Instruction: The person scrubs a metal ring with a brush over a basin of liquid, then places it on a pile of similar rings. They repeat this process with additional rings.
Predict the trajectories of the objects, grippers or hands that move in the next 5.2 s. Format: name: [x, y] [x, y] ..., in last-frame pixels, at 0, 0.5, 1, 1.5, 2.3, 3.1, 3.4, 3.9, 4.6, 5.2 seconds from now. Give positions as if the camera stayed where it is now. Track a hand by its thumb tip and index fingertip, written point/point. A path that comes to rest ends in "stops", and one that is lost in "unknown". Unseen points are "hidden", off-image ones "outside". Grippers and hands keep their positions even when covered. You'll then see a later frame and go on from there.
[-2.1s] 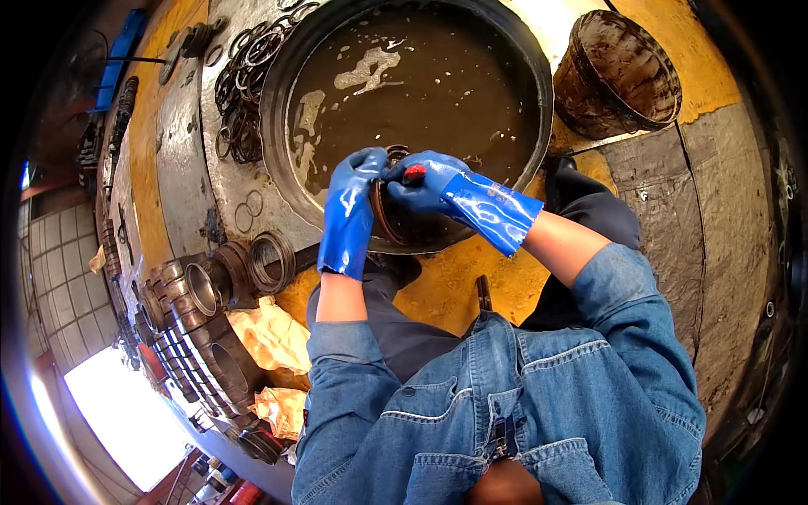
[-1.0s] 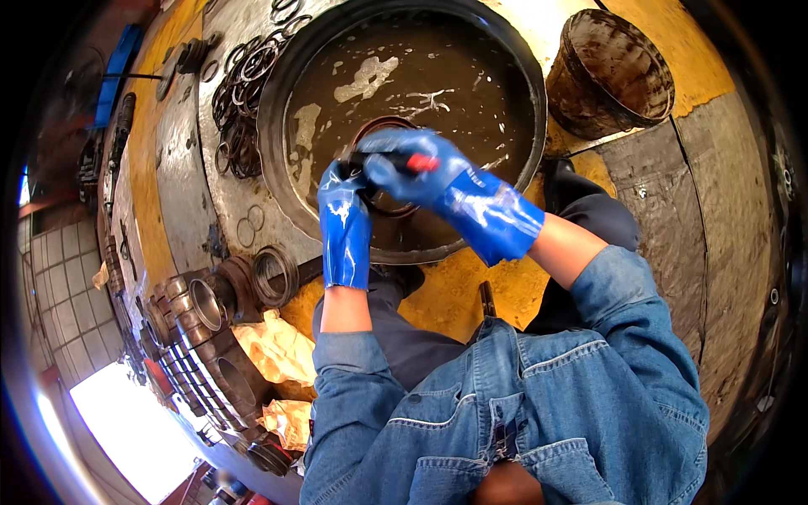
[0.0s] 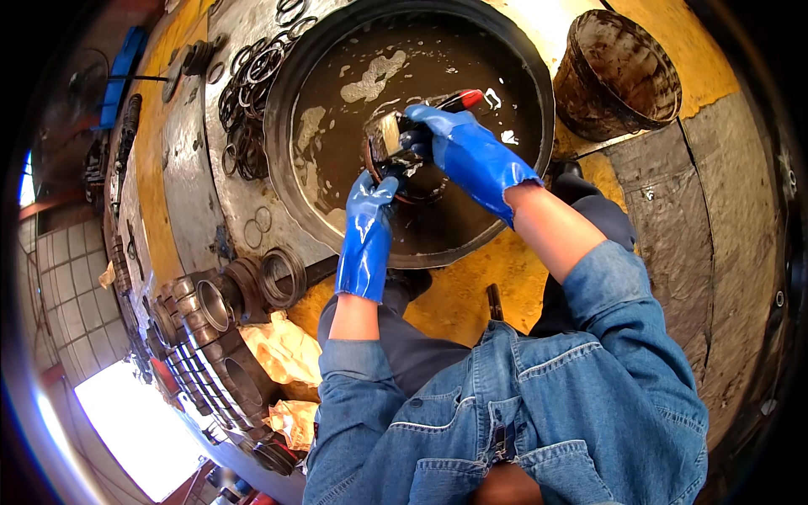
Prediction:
reddish-brown metal ring: [401, 154] [400, 171] [398, 172] [391, 167] [385, 171] [369, 162] [369, 160] [378, 166] [379, 157] [382, 171]
black brush with red-tipped handle: [423, 121] [414, 174] [445, 173] [412, 177] [419, 133] [438, 171] [398, 165] [430, 143] [478, 99] [425, 127]
left hand: [391, 174]/[387, 162] [354, 158]/[381, 159] [357, 159]/[378, 161] [352, 162]/[374, 159] [332, 159]/[358, 154] [322, 157]/[351, 152] [341, 171]/[362, 166] [350, 157]/[354, 150] [364, 163]/[364, 149] [358, 170]/[359, 152]
right hand: [424, 128]/[406, 117] [394, 183]/[413, 194] [446, 183]/[453, 179] [394, 189]/[408, 193] [407, 137]/[395, 119] [425, 174]/[436, 179] [406, 162]/[396, 146] [432, 149]/[435, 148] [455, 104]/[454, 128] [413, 137]/[410, 129]

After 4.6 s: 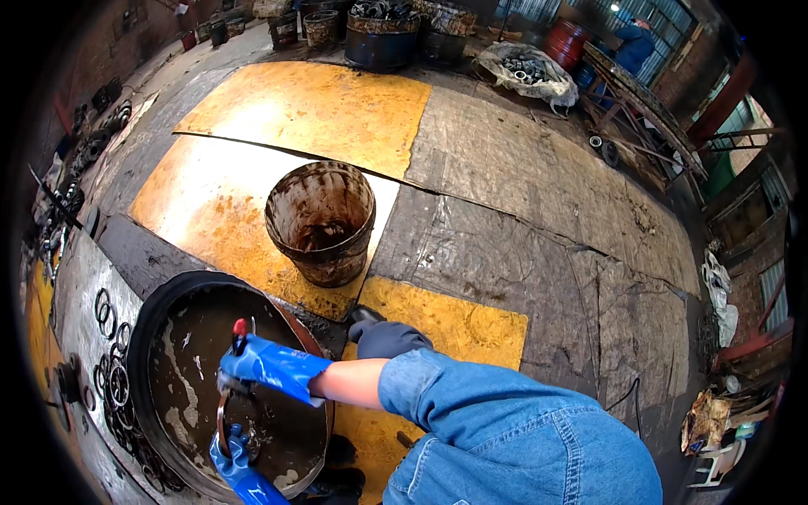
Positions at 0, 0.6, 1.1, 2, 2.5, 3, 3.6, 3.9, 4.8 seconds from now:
reddish-brown metal ring: [235, 423] [241, 433] [233, 424] [218, 416] [245, 419] [243, 435] [225, 432] [234, 429] [233, 426]
black brush with red-tipped handle: [235, 356] [232, 391] [240, 369] [248, 388] [250, 398] [228, 410] [267, 412] [241, 403] [237, 387]
left hand: [229, 434]/[222, 423] [227, 443]/[219, 429] [224, 432]/[216, 422] [211, 446]/[199, 435] [248, 428]/[239, 420] [217, 436]/[218, 427] [210, 438]/[209, 428] [221, 428]/[222, 420] [219, 429]/[221, 421]
right hand: [227, 371]/[238, 386] [231, 404]/[226, 398] [230, 376]/[238, 384] [236, 401]/[246, 400] [250, 399]/[243, 395] [223, 413]/[212, 411] [257, 413]/[270, 416] [237, 407]/[228, 404] [233, 394]/[234, 388]

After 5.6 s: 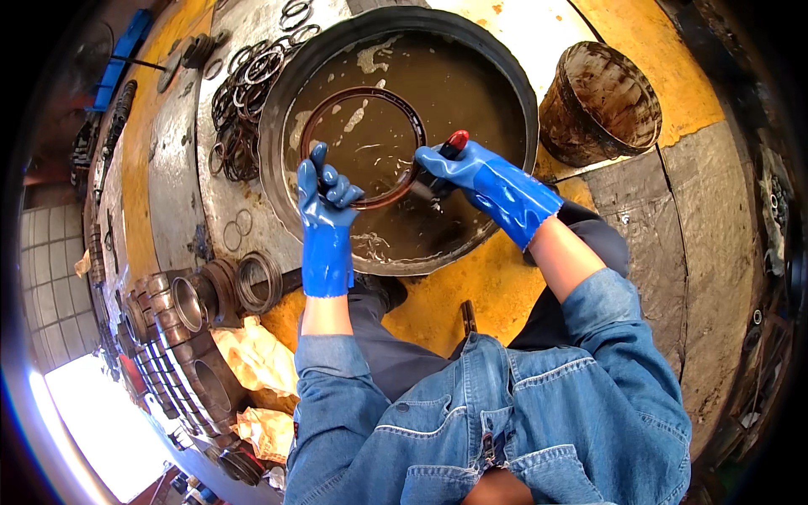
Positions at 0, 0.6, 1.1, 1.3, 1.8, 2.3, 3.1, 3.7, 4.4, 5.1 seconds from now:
reddish-brown metal ring: [362, 148] [402, 176] [369, 170] [377, 168] [363, 172] [384, 179] [382, 172] [391, 164] [358, 165] [376, 177]
black brush with red-tipped handle: [438, 167] [438, 171] [412, 140] [419, 141] [457, 151] [419, 133] [419, 153] [418, 186] [409, 190] [464, 136]
left hand: [302, 165]/[320, 146] [395, 186]/[389, 165] [373, 176]/[370, 167] [385, 174]/[381, 163] [326, 167]/[332, 155] [352, 168]/[360, 157] [368, 160]/[369, 151] [374, 160]/[376, 151] [332, 158]/[337, 148] [346, 168]/[360, 155]
right hand: [422, 154]/[427, 167] [439, 174]/[430, 161] [404, 134]/[404, 140] [407, 137]/[412, 149] [446, 149]/[450, 162] [409, 135]/[406, 127] [410, 153]/[406, 142] [404, 179]/[404, 186] [403, 184]/[405, 195] [444, 131]/[448, 134]

